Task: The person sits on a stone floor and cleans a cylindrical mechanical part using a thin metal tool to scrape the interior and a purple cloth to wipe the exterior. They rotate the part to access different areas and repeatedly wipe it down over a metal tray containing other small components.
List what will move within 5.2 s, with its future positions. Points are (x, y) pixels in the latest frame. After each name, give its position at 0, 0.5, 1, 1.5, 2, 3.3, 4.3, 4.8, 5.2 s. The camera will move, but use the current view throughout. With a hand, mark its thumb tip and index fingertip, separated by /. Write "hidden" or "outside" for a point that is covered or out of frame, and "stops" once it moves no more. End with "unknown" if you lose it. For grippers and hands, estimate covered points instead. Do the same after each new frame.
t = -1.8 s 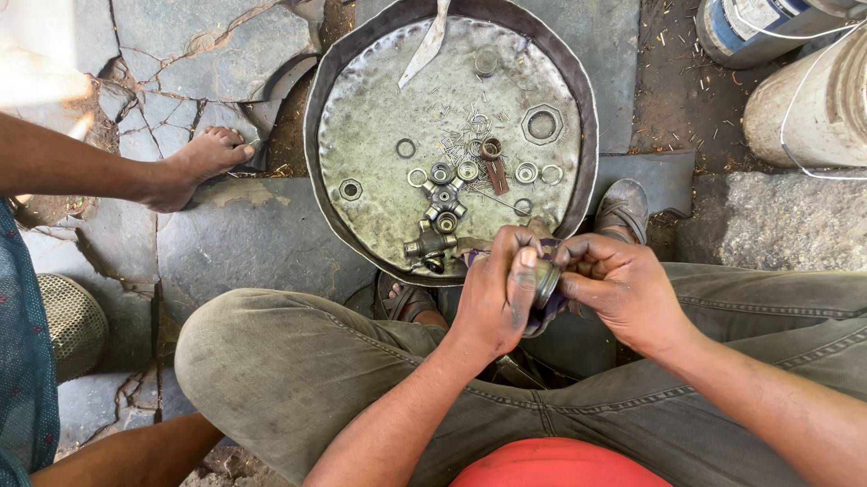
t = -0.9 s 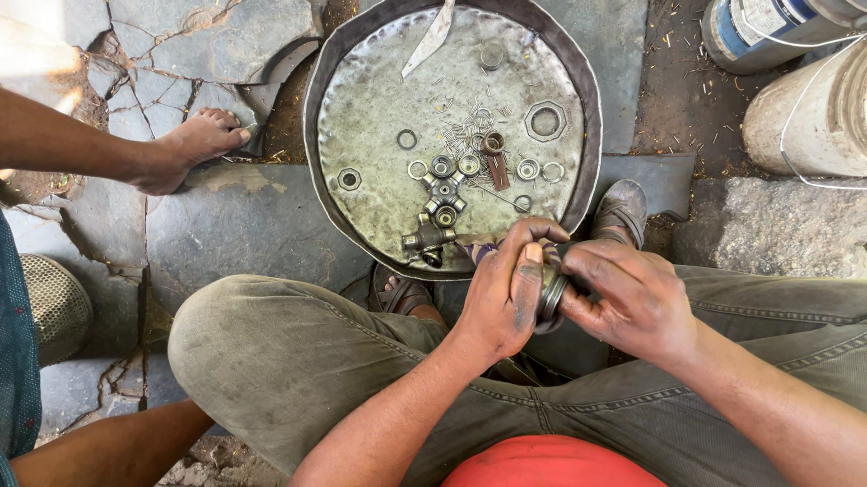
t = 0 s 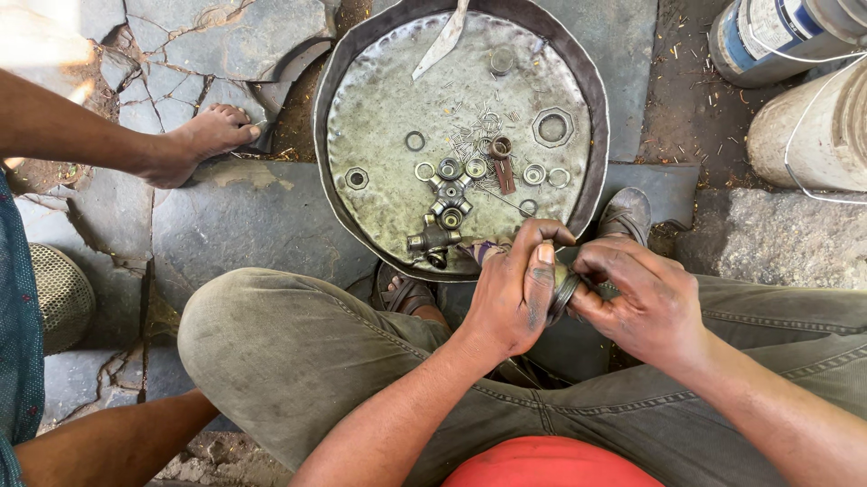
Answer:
cylindrical metal part: (558, 291) (562, 284) (556, 281) (541, 260) (510, 233) (523, 231) (499, 215) (548, 264) (542, 264)
purple striped cloth: (485, 252) (488, 248) (483, 251) (557, 283) (534, 272) (535, 262) (555, 243) (571, 223) (564, 224)
left hand: (548, 247)/(564, 237) (548, 251)/(556, 232) (549, 237)/(562, 227) (523, 226)/(540, 213) (473, 196)/(516, 200) (489, 194)/(532, 204) (468, 183)/(507, 193) (551, 216)/(540, 241) (544, 207)/(526, 251)
right hand: (568, 279)/(583, 261) (559, 275)/(557, 266) (565, 270)/(578, 250) (567, 252)/(557, 262) (561, 263)/(549, 234) (562, 258)/(549, 238) (607, 260)/(619, 255) (588, 265)/(580, 253) (571, 271)/(568, 259)

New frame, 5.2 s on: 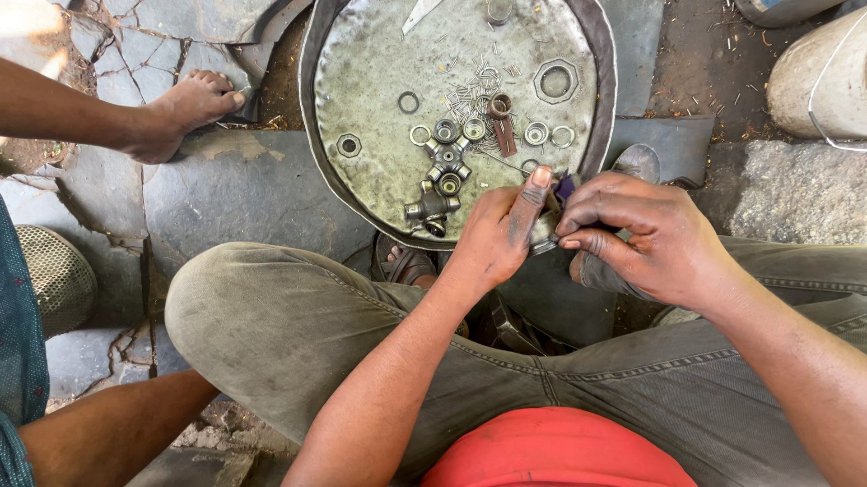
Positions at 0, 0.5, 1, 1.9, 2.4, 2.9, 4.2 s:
cylindrical metal part: (542, 235) (540, 233) (544, 224) (558, 228) (549, 239) (561, 235) (558, 214)
purple striped cloth: (564, 192) (559, 191) (578, 213) (584, 218) (581, 187) (593, 227) (597, 206)
left hand: (542, 175)/(525, 223) (529, 171)/(553, 210) (525, 174)/(547, 210) (545, 195)/(541, 183) (545, 196)/(567, 191) (553, 198)/(562, 161) (542, 198)/(561, 190)
right hand: (571, 242)/(568, 229) (556, 253)/(557, 219) (566, 226)/(573, 203) (575, 222)/(578, 202) (568, 234)/(567, 209) (567, 226)/(569, 207) (576, 212)/(587, 188)

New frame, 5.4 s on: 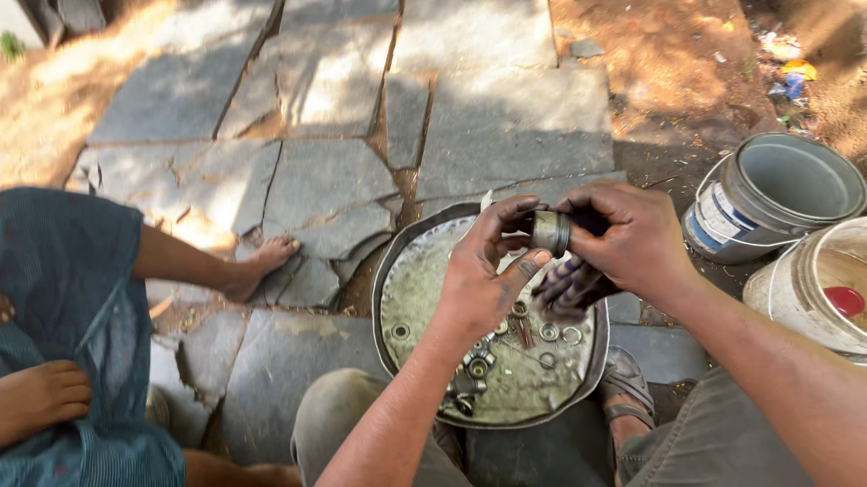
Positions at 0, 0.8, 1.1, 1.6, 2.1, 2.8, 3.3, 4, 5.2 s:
cylindrical metal part: (550, 233) (518, 217) (515, 212) (526, 216) (473, 184) (494, 215) (507, 241) (477, 219) (485, 226)
purple striped cloth: (574, 277) (540, 262) (541, 250) (552, 274) (547, 275) (551, 253) (535, 227) (557, 204) (476, 193)
left hand: (546, 261)/(534, 208) (511, 225)/(511, 200) (515, 234)/(508, 192) (517, 243)/(513, 191) (488, 213)/(460, 174) (501, 241)/(506, 193) (534, 244)/(523, 228) (471, 190)/(487, 198) (466, 184)/(491, 198)
right hand: (566, 227)/(567, 206) (534, 210)/(538, 192) (530, 211)/(530, 200) (532, 213)/(522, 221) (531, 179)/(535, 229) (579, 132)/(542, 183) (584, 132)/(518, 159) (611, 153)/(602, 148) (499, 233)/(501, 198)

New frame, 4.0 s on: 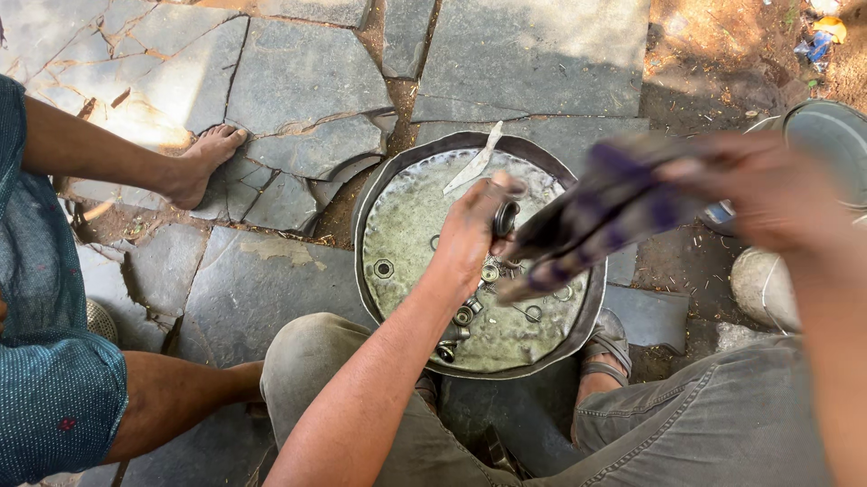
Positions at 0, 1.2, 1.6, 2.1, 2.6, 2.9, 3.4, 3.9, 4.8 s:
cylindrical metal part: (504, 218) (511, 227) (526, 230) (517, 208) (525, 215) (534, 213) (529, 218) (522, 228) (544, 229)
purple striped cloth: (596, 216) (509, 189) (528, 193) (607, 164) (548, 214) (555, 224) (580, 174) (542, 212) (549, 216)
left hand: (505, 185)/(519, 196) (499, 177)/(521, 196) (509, 192)/(526, 193) (515, 192)/(506, 185) (515, 198)/(533, 190) (548, 222)/(542, 189) (555, 235)/(529, 206) (531, 230)/(526, 209) (546, 243)/(537, 223)
right hand: (674, 172)/(661, 163) (527, 239)/(537, 200) (535, 203)/(543, 197) (650, 141)/(643, 124) (543, 219)/(547, 183) (561, 202)/(562, 178) (601, 165)/(599, 140) (544, 216)/(550, 202) (555, 200)/(538, 213)

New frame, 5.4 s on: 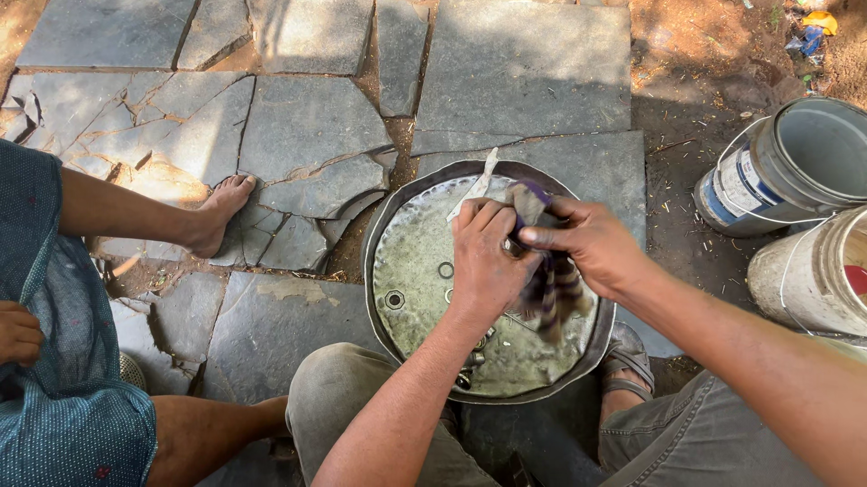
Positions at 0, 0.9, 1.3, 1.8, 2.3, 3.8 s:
cylindrical metal part: (518, 239) (528, 237) (532, 233) (530, 235) (532, 233) (510, 221)
purple striped cloth: (550, 264) (559, 260) (556, 215) (559, 254) (565, 223) (569, 231)
left hand: (535, 252)/(518, 228) (537, 259)/(532, 224) (541, 257)/(532, 222) (543, 257)/(533, 221) (549, 256)/(533, 217) (507, 208)/(514, 208)
right hand: (530, 234)/(519, 214) (549, 224)/(532, 214) (554, 226)/(540, 214) (554, 231)/(537, 213) (556, 224)/(543, 204) (574, 199)/(562, 186)

